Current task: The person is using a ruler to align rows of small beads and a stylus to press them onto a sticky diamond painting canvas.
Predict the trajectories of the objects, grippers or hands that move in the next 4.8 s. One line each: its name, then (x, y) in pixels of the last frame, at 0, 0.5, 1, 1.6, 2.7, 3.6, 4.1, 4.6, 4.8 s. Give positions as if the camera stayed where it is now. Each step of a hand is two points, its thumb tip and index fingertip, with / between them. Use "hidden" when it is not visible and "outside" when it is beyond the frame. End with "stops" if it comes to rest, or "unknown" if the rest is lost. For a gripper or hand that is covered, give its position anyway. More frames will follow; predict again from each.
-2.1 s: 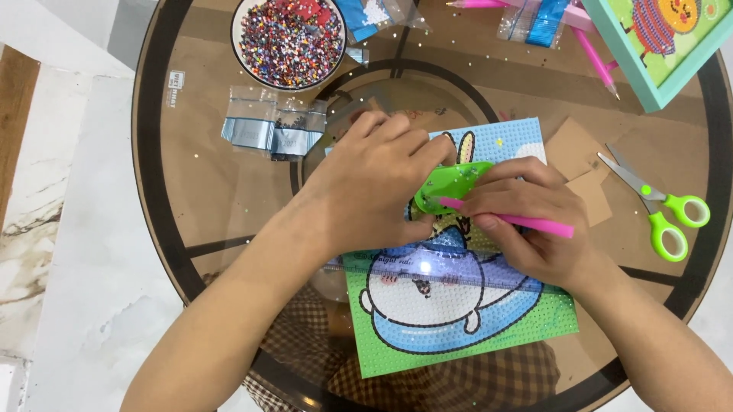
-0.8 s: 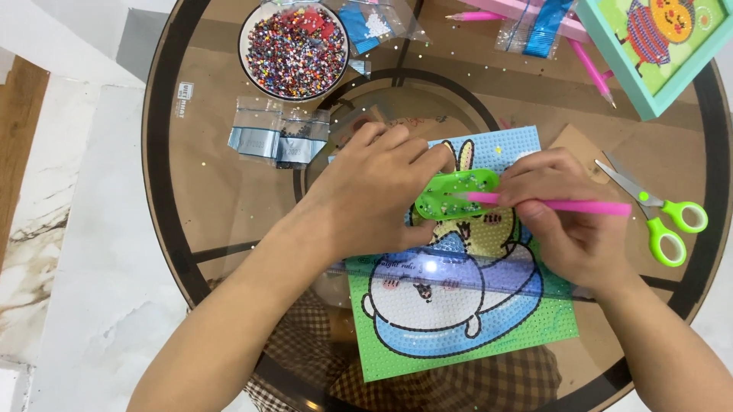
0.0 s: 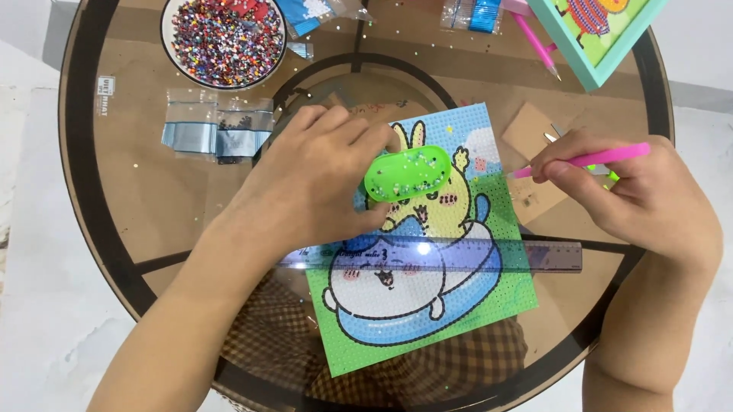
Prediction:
pink diamond painting stylus: (577, 161) (574, 164) (573, 164) (659, 146) (567, 174) (621, 117) (594, 118) (591, 125) (583, 121)
green bead tray: (408, 173) (408, 173) (408, 174) (407, 173) (384, 166) (385, 173) stops
clear purple ruler: (426, 254) (426, 254) (426, 254) (426, 254) (425, 238) (430, 258) stops
left hand: (383, 205)/(391, 152) (383, 207)/(391, 152) (386, 206)/(391, 152) (383, 209)/(389, 151) (387, 229)/(391, 103) unknown
right hand: (550, 165)/(540, 176) (544, 166)/(538, 183) (544, 166)/(541, 184) (651, 132)/(621, 144) (532, 221)/(556, 201) (561, 154)/(598, 153) (545, 154)/(578, 154) (545, 159)/(579, 162) (545, 154)/(574, 155)

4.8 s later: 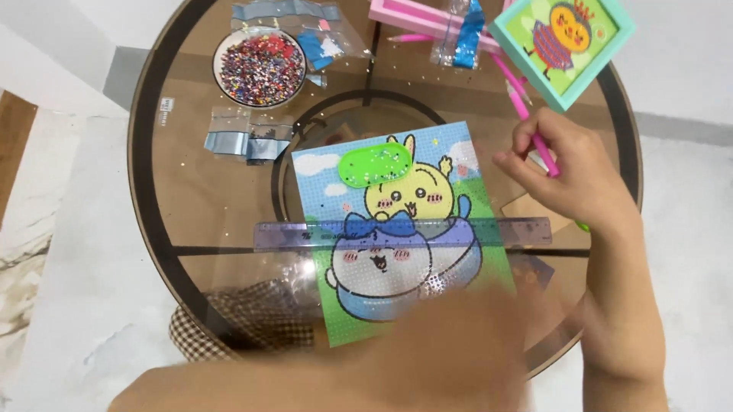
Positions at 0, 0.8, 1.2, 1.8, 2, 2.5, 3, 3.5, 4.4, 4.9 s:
pink diamond painting stylus: (531, 128) (511, 154) (517, 152) (533, 150) (533, 152) (536, 152) (540, 151) (538, 150) (504, 166) (489, 184)
green bead tray: (374, 165) (384, 162) (383, 164) (381, 156) (381, 156) (381, 156) (381, 156) (385, 161) (393, 164) (408, 178)
left hand: (494, 327)/(556, 279) (389, 196)/(379, 128) (384, 193)/(402, 142) (377, 225)/(398, 227) (369, 226)/(394, 231) (391, 219)/(397, 240) (389, 197)/(393, 206) (347, 148)/(384, 147) (390, 189)/(390, 142) (407, 201)/(399, 147)
right hand: (506, 154)/(527, 154) (502, 156)/(489, 148) (503, 152)/(494, 147) (517, 149)/(507, 146) (516, 148)/(506, 149) (518, 147)/(509, 146) (522, 147)/(513, 144) (520, 147)/(511, 145) (472, 170)/(506, 158) (453, 172)/(453, 164)

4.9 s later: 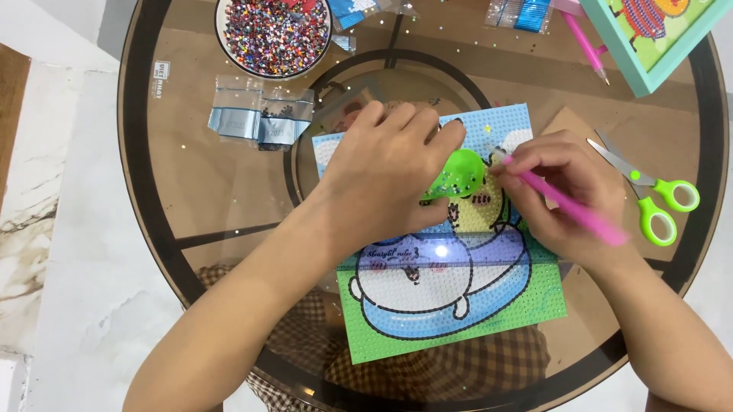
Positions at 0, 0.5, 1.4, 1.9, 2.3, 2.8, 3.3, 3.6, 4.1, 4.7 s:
pink diamond painting stylus: (557, 195) (540, 192) (555, 181) (559, 178) outside (622, 179) (607, 191) outside (706, 195) (673, 203)
green bead tray: (447, 175) (447, 175) (446, 177) (448, 177) (442, 172) (444, 174) (446, 175) (423, 151) (411, 151) (413, 147)
clear purple ruler: (444, 251) (444, 251) (444, 251) (444, 251) (444, 251) (444, 251) (444, 251) (444, 251) (452, 242) (454, 239)
left hand: (444, 202)/(442, 140) (444, 201)/(441, 139) (444, 205)/(442, 143) (443, 203)/(443, 142) (444, 195)/(445, 139) (444, 196)/(440, 144) (444, 197)/(443, 146) (425, 183)/(414, 125) (446, 222)/(434, 103) (434, 245)/(441, 108)
right hand: (508, 175)/(511, 166) (495, 192)/(485, 188) (503, 179)/(494, 178) (506, 175)/(496, 176) outside (570, 176)/(556, 180) (563, 181)/(552, 186) (723, 198)/(699, 194) (593, 207)/(644, 184) (583, 227)/(626, 202)

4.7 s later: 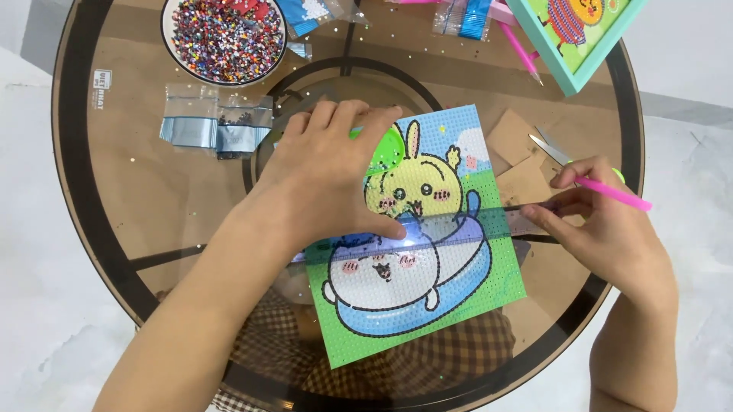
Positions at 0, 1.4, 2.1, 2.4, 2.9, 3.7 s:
pink diamond painting stylus: (598, 187) (467, 175) (552, 149) (544, 153) (534, 157) (490, 198)
green bead tray: (373, 150) (396, 167) (398, 163) (398, 163) (398, 162) (393, 166)
left hand: (401, 242)/(396, 112) (385, 196)/(385, 139) (384, 190)/(381, 138) (383, 188)/(383, 138) (381, 187)/(383, 137) (395, 184)/(385, 125)
right hand: (530, 214)/(562, 189) (424, 170)/(421, 168) (509, 165)/(498, 162) (503, 168)/(494, 168) (494, 172)/(483, 167) outside/(725, 301)

